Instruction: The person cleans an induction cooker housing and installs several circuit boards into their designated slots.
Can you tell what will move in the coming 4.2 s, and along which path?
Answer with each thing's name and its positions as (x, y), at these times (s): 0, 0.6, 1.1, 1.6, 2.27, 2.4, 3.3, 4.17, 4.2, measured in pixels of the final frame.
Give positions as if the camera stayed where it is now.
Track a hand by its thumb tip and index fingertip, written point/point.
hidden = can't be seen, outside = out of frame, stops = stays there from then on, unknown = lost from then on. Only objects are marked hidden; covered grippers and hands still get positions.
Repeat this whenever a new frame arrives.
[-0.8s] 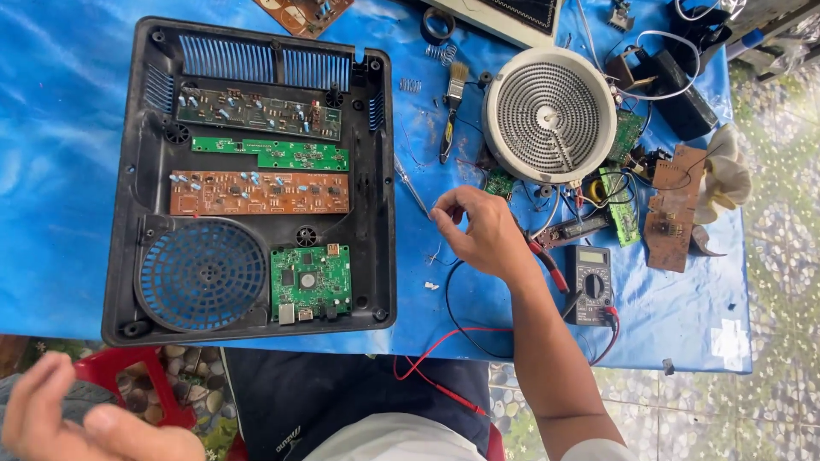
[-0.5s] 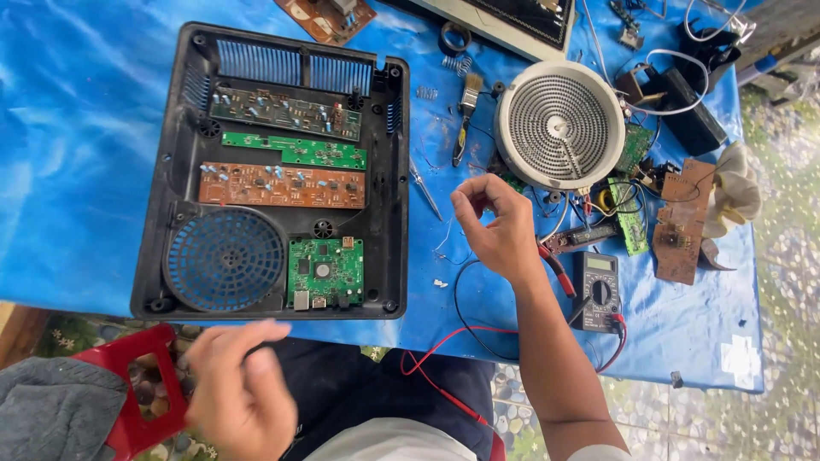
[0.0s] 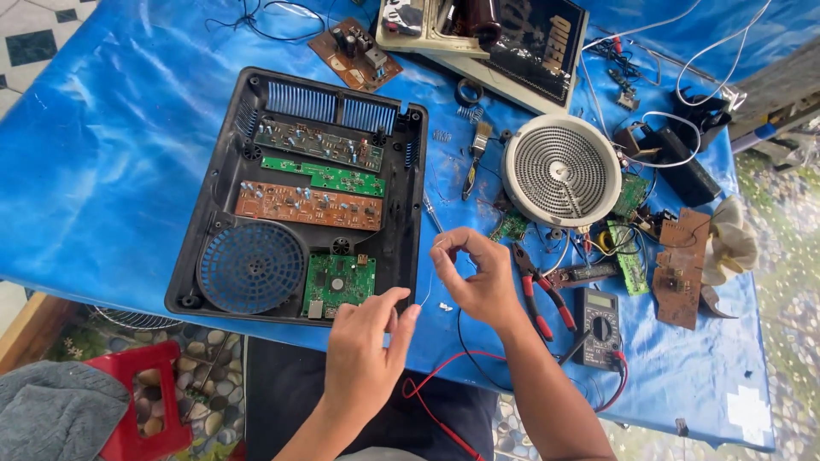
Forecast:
thin white wire: (429, 284) (466, 253) (468, 243) stops
thin black wire: (463, 274) (463, 274) (463, 274) (463, 274) (451, 262) (433, 273) (401, 332) (380, 373) (380, 376)
left hand: (416, 311)/(410, 294) (401, 332)/(407, 334) (387, 370)/(387, 393) (377, 389)/(359, 418) (354, 391)/(349, 419) (340, 373)/(351, 393) (272, 352)/(289, 339) (376, 397)/(380, 394) (376, 398)/(379, 398)
right hand: (434, 251)/(435, 255) (483, 218)/(479, 227) (471, 217)/(471, 212) (439, 326)/(464, 316) (459, 268)/(460, 265) (448, 279)/(448, 273) (419, 341)/(419, 340) (387, 378)/(387, 379) (388, 378)/(387, 379)

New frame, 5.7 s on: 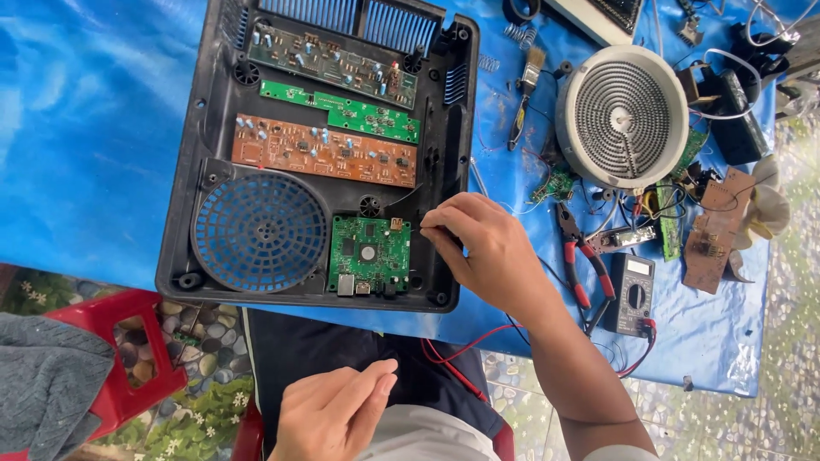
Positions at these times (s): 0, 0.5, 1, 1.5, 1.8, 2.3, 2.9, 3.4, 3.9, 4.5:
thin black wire: (419, 230) (414, 221) (413, 217) (406, 213) (405, 213) (405, 212) (411, 242) (408, 253) (415, 230) (431, 381)
left hand: (387, 381)/(388, 364) (375, 387)/(379, 376) (346, 366)/(347, 350) (339, 338)/(339, 327) (333, 336)/(333, 325) (337, 337)/(337, 326) (339, 337)/(341, 325) (332, 343)/(333, 330) (385, 351)/(356, 373) (394, 371)/(414, 357)
right hand: (428, 229)/(424, 224) (426, 221)/(422, 216) (424, 216)/(419, 210) (416, 211)/(409, 205) (413, 212)/(406, 205) (418, 209)/(408, 202) (418, 242)/(415, 237) (410, 252)/(413, 250) (423, 229)/(422, 224) (436, 348)/(430, 343)

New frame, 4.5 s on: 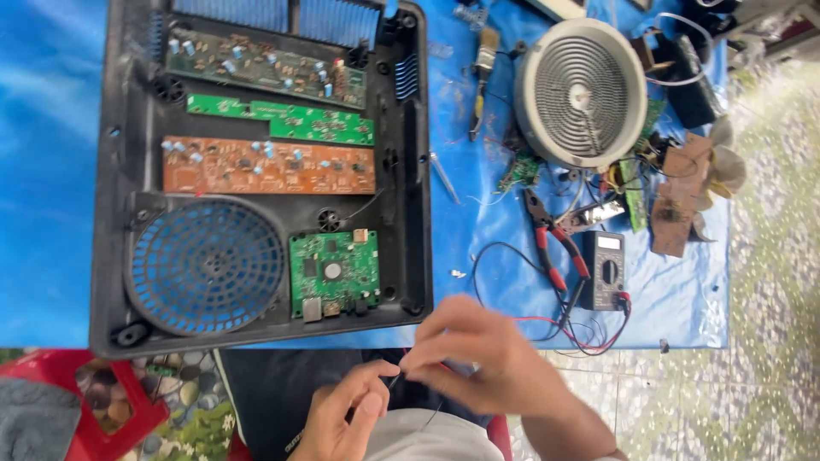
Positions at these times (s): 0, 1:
left hand: (375, 388)/(396, 368) (330, 370)/(345, 378)
right hand: (411, 369)/(404, 365) (651, 245)/(658, 230)

